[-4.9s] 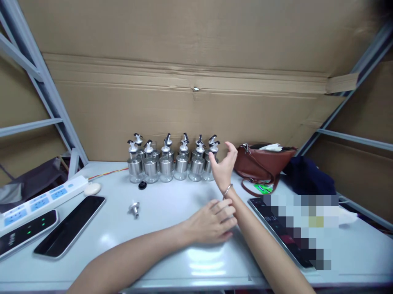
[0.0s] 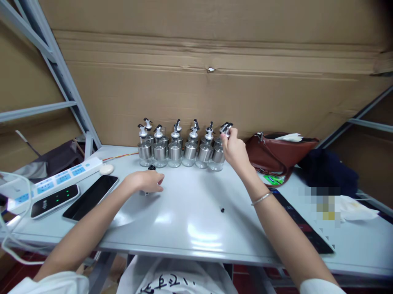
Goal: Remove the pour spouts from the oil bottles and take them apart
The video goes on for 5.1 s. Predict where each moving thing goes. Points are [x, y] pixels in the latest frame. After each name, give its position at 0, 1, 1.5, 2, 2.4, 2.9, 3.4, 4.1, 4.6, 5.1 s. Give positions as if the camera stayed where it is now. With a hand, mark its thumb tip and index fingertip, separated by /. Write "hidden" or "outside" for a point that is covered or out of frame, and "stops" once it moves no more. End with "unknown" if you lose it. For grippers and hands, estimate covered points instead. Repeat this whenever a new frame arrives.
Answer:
steel pour spout: [225, 133] [189, 180] [189, 188] [190, 195] [190, 195] [191, 196] [191, 196] [193, 198] [192, 197] [188, 192]
black spout flip lever: [227, 127] [190, 173] [187, 183] [190, 185] hidden hidden hidden hidden hidden [208, 170]
left hand: [161, 188]/[159, 186] [195, 190]/[190, 177] [195, 195]/[189, 195] [197, 202]/[195, 204] [196, 202]/[193, 204] [195, 204]/[191, 205] [195, 205]/[192, 205] [196, 206]/[189, 206] [195, 205]/[191, 206] [192, 198]/[190, 194]
right hand: [222, 135]/[226, 132] [189, 184]/[187, 169] [185, 191]/[187, 181] [187, 188]/[193, 186] [189, 185]/[194, 186] [189, 186]/[195, 189] [189, 187]/[197, 190] [191, 188]/[197, 193] [191, 187]/[195, 193] [210, 161]/[213, 172]

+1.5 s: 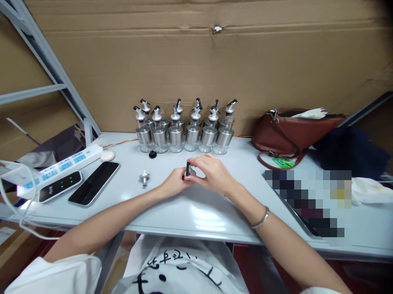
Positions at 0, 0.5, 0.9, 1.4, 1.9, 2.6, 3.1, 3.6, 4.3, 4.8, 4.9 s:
steel pour spout: [190, 173] [191, 180] [191, 180] [192, 181] [192, 182] [194, 184] [192, 183] [189, 177] [191, 181] stops
black spout flip lever: [187, 168] [190, 170] hidden hidden hidden hidden hidden [210, 154] [214, 161] stops
left hand: [196, 180]/[190, 180] [198, 187]/[196, 189] [197, 187]/[194, 188] [197, 189]/[192, 189] [196, 190]/[193, 190] [198, 191]/[190, 191] [197, 190]/[192, 191] [193, 183]/[192, 179] [195, 193]/[184, 190] stops
right hand: [185, 176]/[188, 166] [187, 174]/[194, 171] [189, 170]/[195, 171] [190, 171]/[197, 174] [189, 173]/[198, 175] [191, 173]/[198, 178] [191, 172]/[197, 178] [212, 144]/[216, 156] [218, 155]/[218, 161] [216, 160]/[214, 161] [217, 161]/[214, 163]

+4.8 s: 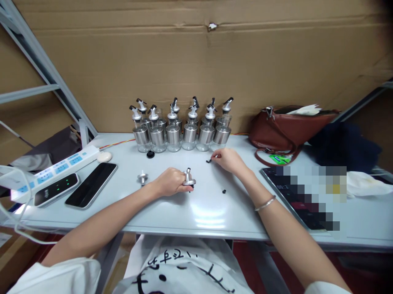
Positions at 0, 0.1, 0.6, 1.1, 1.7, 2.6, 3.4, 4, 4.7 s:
small black spout tip: [223, 191] [223, 191] [223, 191] [224, 191] [215, 172] hidden [213, 173] stops
small black spout tip: [189, 169] [189, 169] [189, 170] [189, 171] [190, 171] hidden [204, 161] [217, 170] [214, 172]
left hand: [191, 190]/[183, 187] [191, 190]/[183, 188] [192, 190]/[184, 188] [192, 191]/[184, 188] [193, 192]/[184, 189] [194, 195]/[183, 189] [196, 198]/[188, 190] [196, 197]/[186, 191] [193, 190]/[189, 186]
right hand: [214, 158]/[211, 159] [215, 160]/[212, 161] [214, 159]/[211, 160] [225, 193]/[225, 190] [214, 170]/[216, 173] [190, 170]/[190, 177] [205, 163]/[203, 162] [225, 173]/[217, 172] [200, 159]/[203, 165]

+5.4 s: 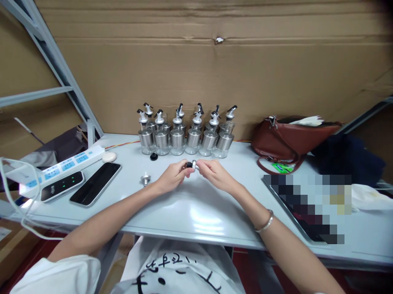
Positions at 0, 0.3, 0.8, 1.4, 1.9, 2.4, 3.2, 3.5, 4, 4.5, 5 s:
steel pour spout: [194, 166] [190, 172] [191, 170] [185, 168] [185, 167] [191, 163] [197, 156] [180, 174] [167, 174] [153, 179] [149, 186]
black rubber stopper: [189, 165] [184, 170] [185, 168] [182, 168] [180, 166] [182, 160] [159, 158] stops
left hand: [195, 170]/[187, 175] [190, 175]/[186, 172] [187, 171]/[184, 170] [181, 164]/[179, 170] [185, 158]/[177, 171] [179, 157]/[175, 162] [160, 158]/[162, 156] [161, 154]/[163, 156] [175, 180]/[173, 184] [152, 184]/[160, 186] [180, 184]/[186, 178]
right hand: [195, 163]/[203, 175] [190, 166]/[200, 179] [190, 163]/[200, 178] [187, 165]/[195, 179] [188, 170]/[190, 168] [194, 160]/[195, 172] [200, 157]/[199, 165] [185, 181]/[181, 176] [181, 195]/[169, 188] [182, 186]/[176, 180] [204, 143]/[204, 136]

